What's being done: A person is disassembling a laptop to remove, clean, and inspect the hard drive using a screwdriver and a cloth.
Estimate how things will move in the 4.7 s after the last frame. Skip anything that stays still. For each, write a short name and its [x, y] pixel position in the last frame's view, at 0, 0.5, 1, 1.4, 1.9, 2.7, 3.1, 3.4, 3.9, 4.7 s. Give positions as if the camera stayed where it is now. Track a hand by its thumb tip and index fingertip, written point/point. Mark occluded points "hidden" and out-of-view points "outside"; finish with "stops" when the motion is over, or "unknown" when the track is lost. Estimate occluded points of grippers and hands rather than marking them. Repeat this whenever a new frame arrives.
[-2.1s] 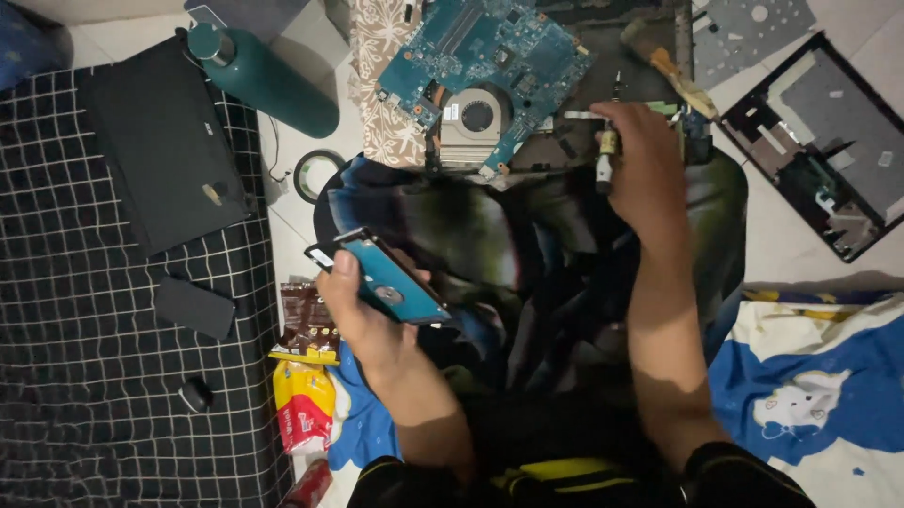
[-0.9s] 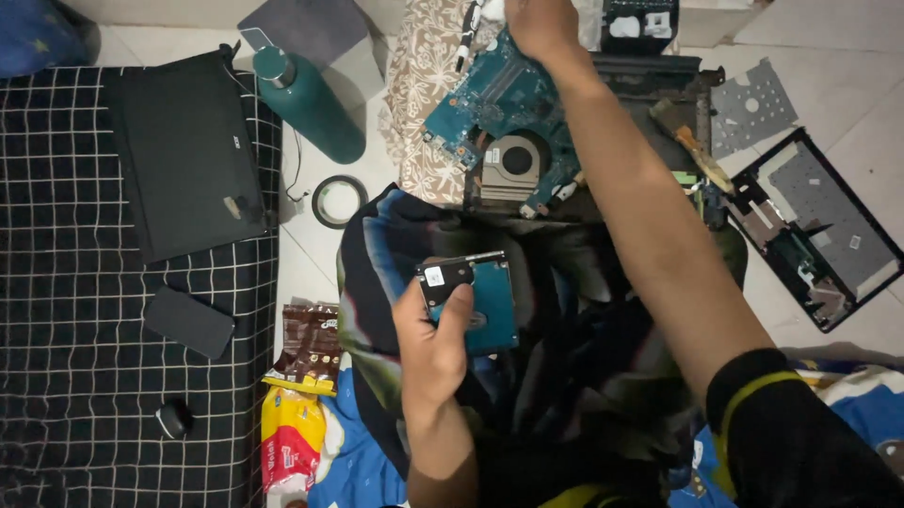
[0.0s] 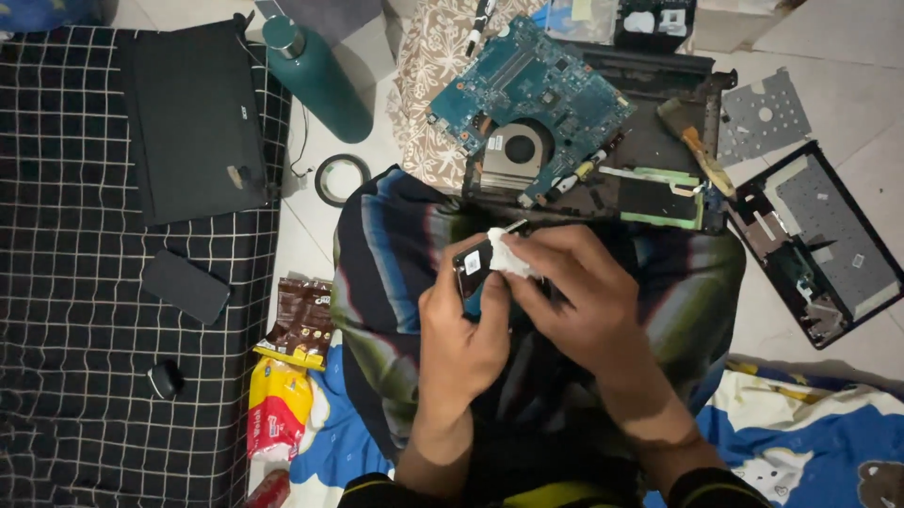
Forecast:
laptop hard drive with connector cable: [483, 274] [481, 279] [474, 284] [471, 285] [518, 317] [499, 294] [522, 314] [507, 307] [507, 321] [447, 278]
crumpled white tissue: [508, 254] [502, 281] [492, 295] [485, 287] [565, 273] [525, 312] [567, 324] [549, 318] [606, 298] outside
left hand: [489, 273]/[501, 242] [483, 279]/[502, 247] [473, 285]/[488, 254] [468, 282]/[487, 249] [501, 305]/[509, 280] [494, 297]/[503, 268] [509, 303]/[518, 280] [510, 301]/[524, 284] [468, 294]/[502, 307] [433, 295]/[420, 236]
right hand: [505, 266]/[504, 239] [516, 273]/[502, 259] [508, 277]/[489, 265] [505, 273]/[491, 259] [570, 256]/[565, 244] [520, 294]/[509, 281] [555, 300]/[549, 287] [529, 299]/[529, 286] [585, 290]/[593, 279] [537, 1]/outside

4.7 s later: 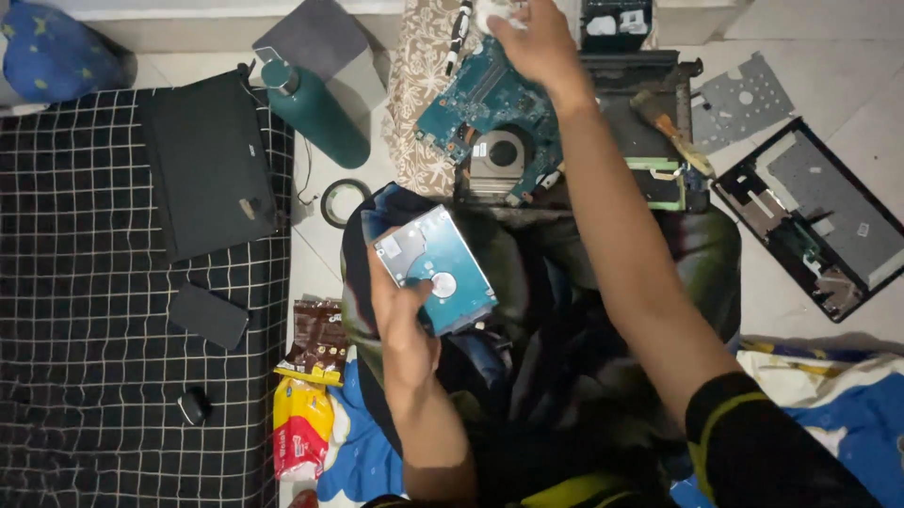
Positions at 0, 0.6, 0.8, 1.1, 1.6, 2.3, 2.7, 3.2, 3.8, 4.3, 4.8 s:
laptop hard drive with connector cable: [435, 271] [447, 267] [458, 269] [472, 267] [493, 265] [494, 273] [493, 279] [501, 283] [501, 291] stops
black and white screwdriver with yellow label: [552, 176] [556, 172] [572, 164] [699, 144] [670, 225] [672, 272] [685, 272] [597, 264] [581, 265] [585, 267] [586, 272]
left hand: [424, 288]/[408, 236] [439, 269]/[425, 231] [451, 280]/[436, 224] [466, 282]/[456, 233] [495, 276]/[473, 232] [526, 273]/[485, 248] [518, 274]/[482, 258] [496, 280]/[490, 255] [504, 296]/[499, 253] stops
right hand: [500, 19]/[509, 7] [569, 182]/[552, 171] [581, 174]/[564, 156] [733, 142]/[761, 106] [631, 244]/[662, 208] [631, 303]/[667, 276] [671, 293]/[680, 274] [542, 290]/[547, 270] [540, 290]/[535, 282] stops

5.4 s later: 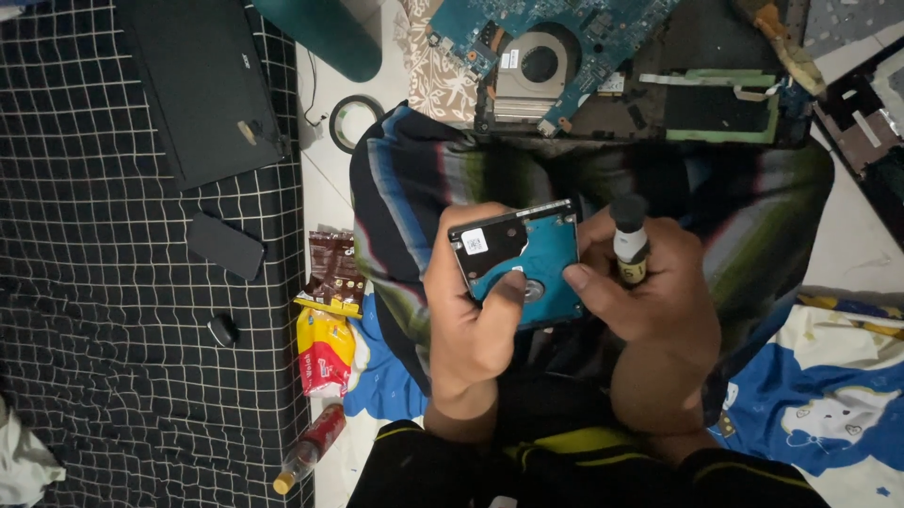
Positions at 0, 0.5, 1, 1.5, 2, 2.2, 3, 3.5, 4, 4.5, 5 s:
laptop hard drive with connector cable: [518, 265] [516, 265] [508, 249] [512, 247] [515, 251] [516, 253] [508, 232] [506, 223] [512, 220] [507, 217] [503, 217]
black and white screwdriver with yellow label: [630, 251] [632, 251] [625, 234] [629, 241] [636, 242] [640, 245] [684, 232] [665, 233] [669, 227] [665, 231] [797, 297]
left hand: [516, 274]/[515, 221] [508, 276]/[509, 227] [484, 270]/[496, 208] [511, 269]/[499, 212] [518, 276]/[504, 214] [517, 277]/[503, 214] [528, 248]/[482, 198] [535, 253]/[478, 185] [524, 275]/[473, 178] [528, 285]/[476, 180] [491, 282]/[438, 172]
right hand: [571, 269]/[564, 249] [571, 265]/[574, 263] [566, 255]/[568, 239] [567, 258]/[565, 237] [570, 267]/[566, 239] [570, 271]/[565, 241] [607, 240]/[591, 222] [587, 241]/[576, 216] [588, 237]/[582, 206] [590, 244]/[587, 217] [879, 307]/[754, 282]

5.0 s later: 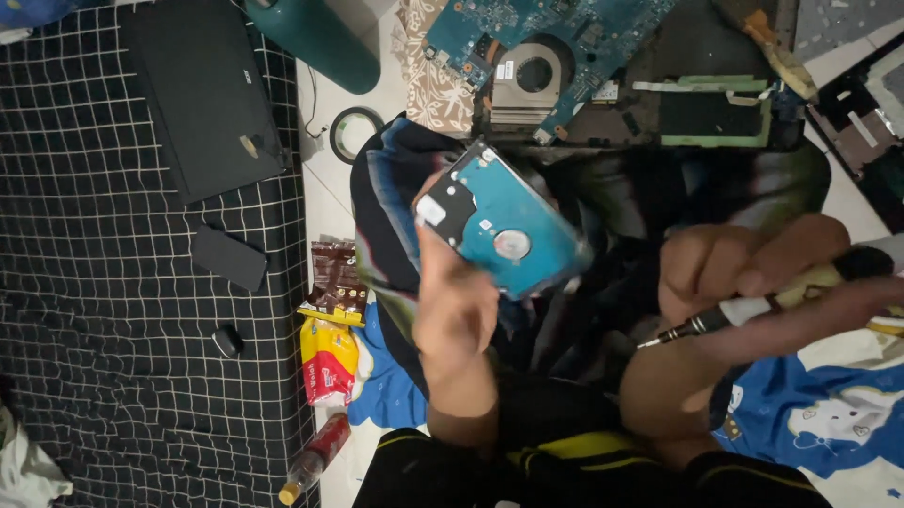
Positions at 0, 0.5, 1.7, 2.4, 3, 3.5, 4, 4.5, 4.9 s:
laptop hard drive with connector cable: [500, 223] [499, 248] [565, 150] [526, 274] [542, 283] [532, 281] [543, 225] [515, 220] [510, 219]
black and white screwdriver with yellow label: [784, 296] [696, 220] [707, 223] [690, 226] [714, 215] [697, 231] [690, 299] [690, 338] [685, 337]
left hand: [489, 287]/[435, 181] [499, 200]/[582, 223] [499, 210]/[499, 167] [551, 265]/[575, 248] [556, 275]/[592, 232] [542, 274]/[567, 235] [522, 268]/[569, 263] [534, 283]/[547, 291] [529, 283]/[543, 294]
right hand: [860, 305]/[743, 283] [630, 210]/[610, 198] [615, 184]/[624, 188] [592, 219]/[588, 197] [621, 202]/[638, 191] [602, 212]/[613, 215] [621, 268]/[588, 265] [691, 392]/[588, 297] [700, 401]/[585, 299]

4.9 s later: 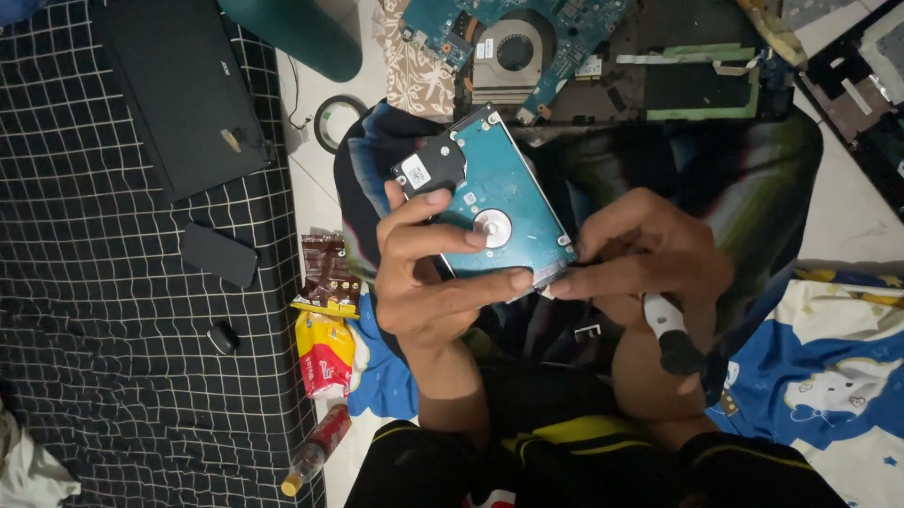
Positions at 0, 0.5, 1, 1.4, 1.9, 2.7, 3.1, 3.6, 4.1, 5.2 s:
laptop hard drive with connector cable: [484, 205] [513, 254] [518, 284] [516, 291] [518, 293] [521, 306] [522, 306] [525, 303] [531, 303] [522, 282]
black and white screwdriver with yellow label: [664, 319] [674, 281] [669, 227] [674, 233] [675, 220] [669, 235] [670, 231] [665, 232] [666, 234] [679, 240]
left hand: [507, 270]/[520, 280] [521, 262]/[518, 238] [523, 263]/[520, 221] [521, 271]/[518, 230] [527, 286]/[537, 251] [537, 305]/[509, 220] [537, 309]/[511, 230] [537, 310]/[522, 256] [538, 309]/[531, 269] [520, 275]/[508, 254]
right hand: [680, 383]/[564, 284] [558, 267]/[586, 245] [559, 225]/[560, 221] [558, 240]/[560, 230] [558, 227]/[573, 194] [541, 229]/[567, 217] [545, 230]/[560, 215] [551, 237]/[554, 227] [566, 247]/[569, 247] [572, 241]/[593, 231]

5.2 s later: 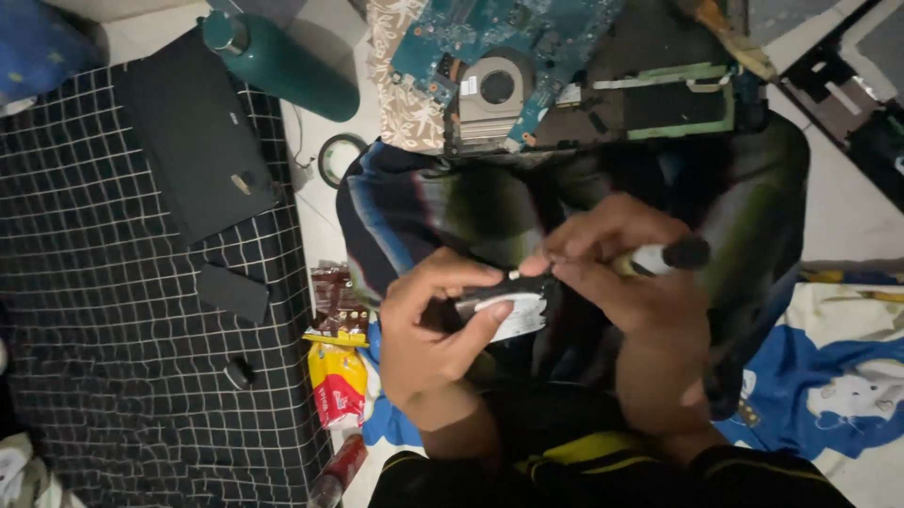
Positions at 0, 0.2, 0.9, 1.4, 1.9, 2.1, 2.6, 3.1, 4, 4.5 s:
laptop hard drive with connector cable: [508, 306] [549, 266] [561, 175] [552, 198] [569, 211] [611, 210] [644, 220] [634, 228] [620, 248] [602, 286]
black and white screwdriver with yellow label: [653, 258] [651, 185] [652, 125] [598, 190] [637, 162] [689, 142] [705, 133] [700, 132] [693, 158] [694, 194]
blue laptop motherboard: [508, 25] [508, 25] [508, 25] [508, 25] [508, 25] [508, 25] [508, 25] [500, 29] [524, 16] [561, 42]
left hand: [506, 299]/[494, 280] [533, 243]/[522, 214] [424, 122]/[419, 115] [550, 240]/[553, 153] [550, 218]/[543, 206] [609, 221]/[595, 202] [538, 163]/[509, 128] [505, 151]/[492, 127] [482, 191]/[459, 191] [495, 242]/[465, 246]
right hand: [553, 265]/[572, 254] [575, 185]/[582, 176] [620, 120]/[617, 124] [539, 252]/[534, 226] [555, 164]/[560, 145] [625, 133]/[624, 120] [676, 126]/[671, 118] [661, 134]/[661, 142] [636, 153]/[639, 159] [627, 187]/[629, 178]

